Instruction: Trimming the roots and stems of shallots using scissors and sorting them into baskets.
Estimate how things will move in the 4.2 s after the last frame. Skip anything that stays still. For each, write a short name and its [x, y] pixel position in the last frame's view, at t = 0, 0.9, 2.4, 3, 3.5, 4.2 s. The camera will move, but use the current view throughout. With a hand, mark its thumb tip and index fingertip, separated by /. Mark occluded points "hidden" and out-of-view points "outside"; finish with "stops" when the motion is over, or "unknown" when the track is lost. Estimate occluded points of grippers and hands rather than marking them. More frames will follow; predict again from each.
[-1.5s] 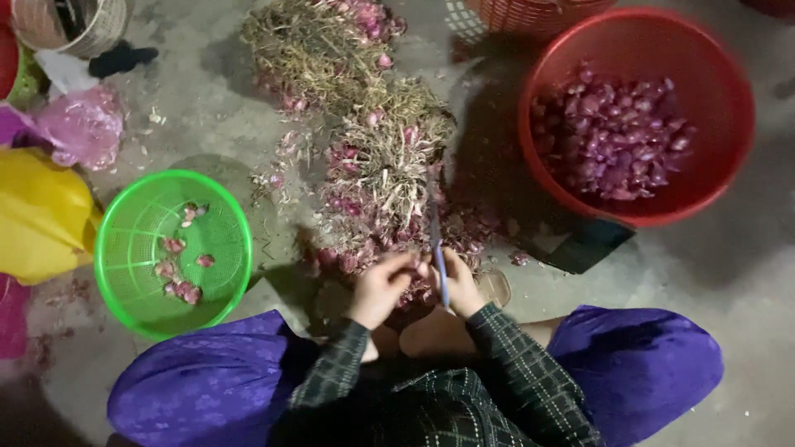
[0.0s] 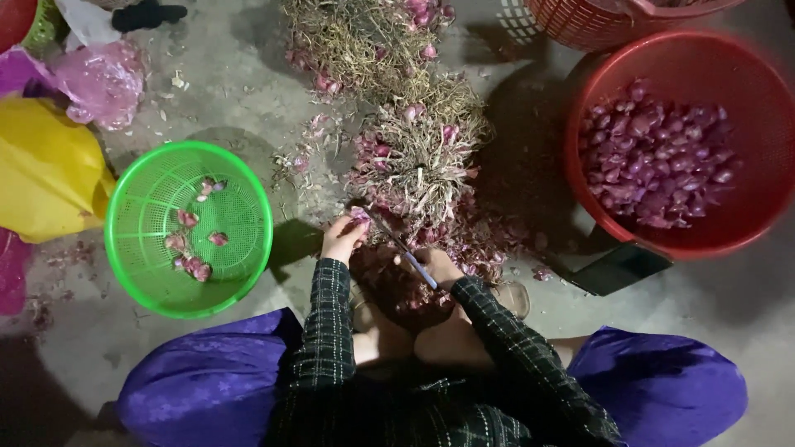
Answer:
scissors with lavender handles: [401, 248] [506, 220] [482, 266] [504, 267] [447, 257] [448, 271]
left hand: [368, 223]/[360, 216] [389, 243]/[383, 226] [446, 239]/[443, 225] [404, 224]/[397, 224] [405, 234]/[397, 227] [400, 239]/[393, 230]
right hand: [405, 271]/[413, 265] [461, 234]/[472, 228] [493, 293]/[515, 274] [503, 278]/[522, 276] [453, 273]/[463, 272] [445, 288]/[449, 286]

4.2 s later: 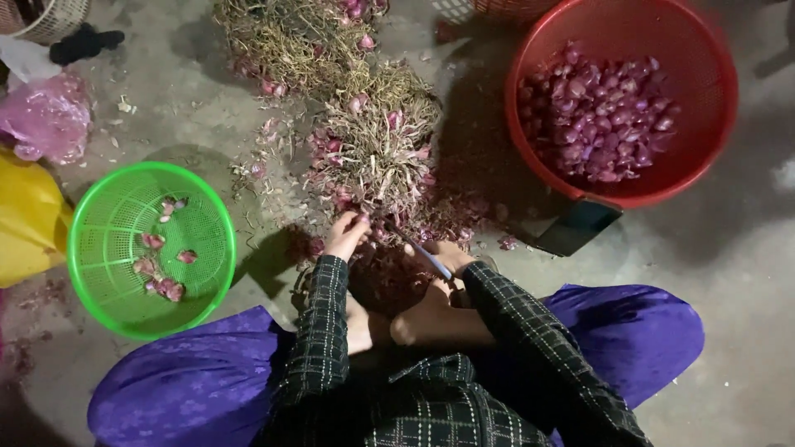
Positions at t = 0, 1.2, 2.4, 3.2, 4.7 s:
scissors with lavender handles: [419, 250] [403, 238] [390, 228] stops
reddish pink shallot: hidden hidden [347, 176] [332, 182] [356, 213]
left hand: [369, 225]/[361, 217] [357, 206]/[359, 205] [355, 185]/[346, 171] [348, 188]/[337, 180] [345, 194]/[349, 198]
right hand: [417, 266]/[422, 264] [410, 261]/[427, 239] [384, 239]/[390, 248] [386, 254]/[388, 251] [388, 256]/[405, 241]

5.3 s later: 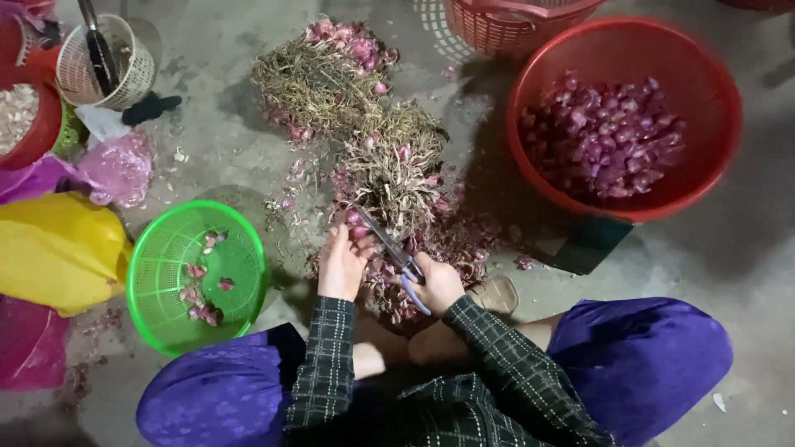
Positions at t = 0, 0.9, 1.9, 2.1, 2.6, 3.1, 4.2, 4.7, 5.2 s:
scissors with lavender handles: [397, 256] [396, 270] [401, 267] [401, 267] [405, 280] [416, 275] [434, 252] [432, 267] [412, 257]
reddish pink shallot: [359, 231] [345, 234] [347, 224] [347, 229] [353, 230] [358, 234] [382, 257] hidden hidden
left hand: [345, 222]/[349, 225] [325, 218]/[335, 214] [350, 229]/[341, 214] [357, 234]/[342, 217] [368, 245]/[328, 211] [369, 245]/[330, 211] [394, 256]/[384, 239] [341, 209]/[337, 195] [357, 241]/[351, 237]
right hand: [401, 283]/[417, 273] [404, 299]/[417, 274] [406, 297]/[421, 275] [407, 295]/[424, 281] [403, 318]/[418, 294] [407, 298]/[419, 291] [445, 278]/[458, 267] [432, 282]/[437, 274] [410, 277]/[422, 275]

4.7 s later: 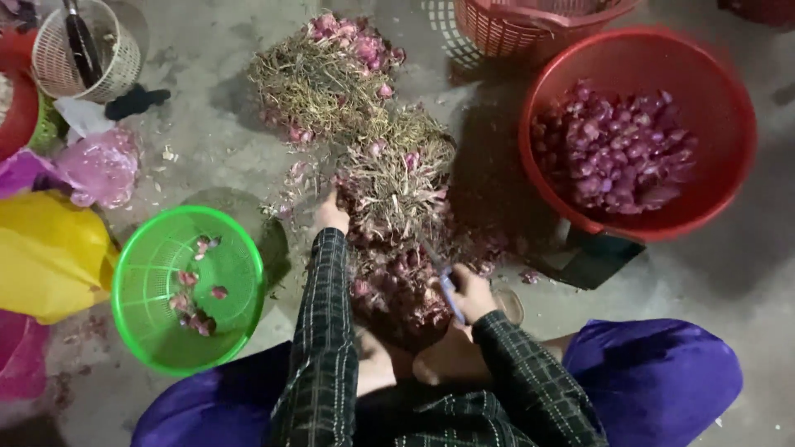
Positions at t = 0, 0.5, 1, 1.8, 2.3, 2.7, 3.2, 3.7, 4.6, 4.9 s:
scissors with lavender handles: [440, 273] [418, 261] [388, 274] [406, 241] [415, 248] [448, 233] [426, 240] [443, 232] [435, 244] [441, 266]
shallot with dry skin: hidden [366, 240] [343, 254] [384, 273] [372, 269] [370, 271] [397, 270] [395, 279] [401, 279] [381, 269]
left hand: [342, 207]/[338, 191] [359, 240]/[353, 236] [347, 244]/[342, 237] [383, 281]/[386, 275] [376, 274]/[372, 260] [377, 274]/[373, 259] [391, 266]/[392, 268] [402, 290]/[396, 274] [389, 287]/[392, 259] [389, 277]/[388, 256]
right hand: [440, 290]/[445, 280] [416, 282]/[427, 280] [383, 290]/[391, 302] [393, 275]/[397, 281] [400, 284]/[396, 290] [420, 277]/[425, 273] [398, 288]/[405, 260] [406, 274]/[416, 256] [412, 264]/[408, 269] [422, 286]/[433, 284]

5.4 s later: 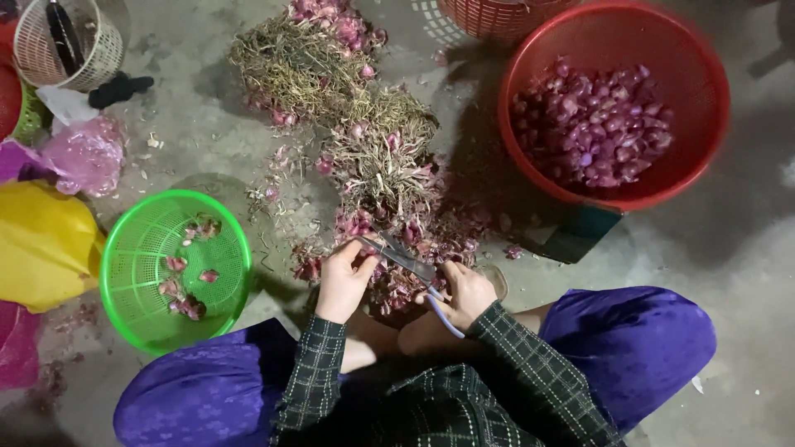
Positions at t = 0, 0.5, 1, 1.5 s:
scissors with lavender handles: [419, 271] [447, 268] [430, 273] [408, 254]
shallot with dry skin: [368, 248] [454, 192] hidden hidden
left hand: [380, 260]/[378, 244] [421, 203]/[418, 174] [327, 184]/[323, 182] [346, 217]/[348, 209]
right hand: [424, 301]/[440, 275] [443, 275]/[458, 272] [435, 284]/[443, 280] [401, 262]/[405, 272]

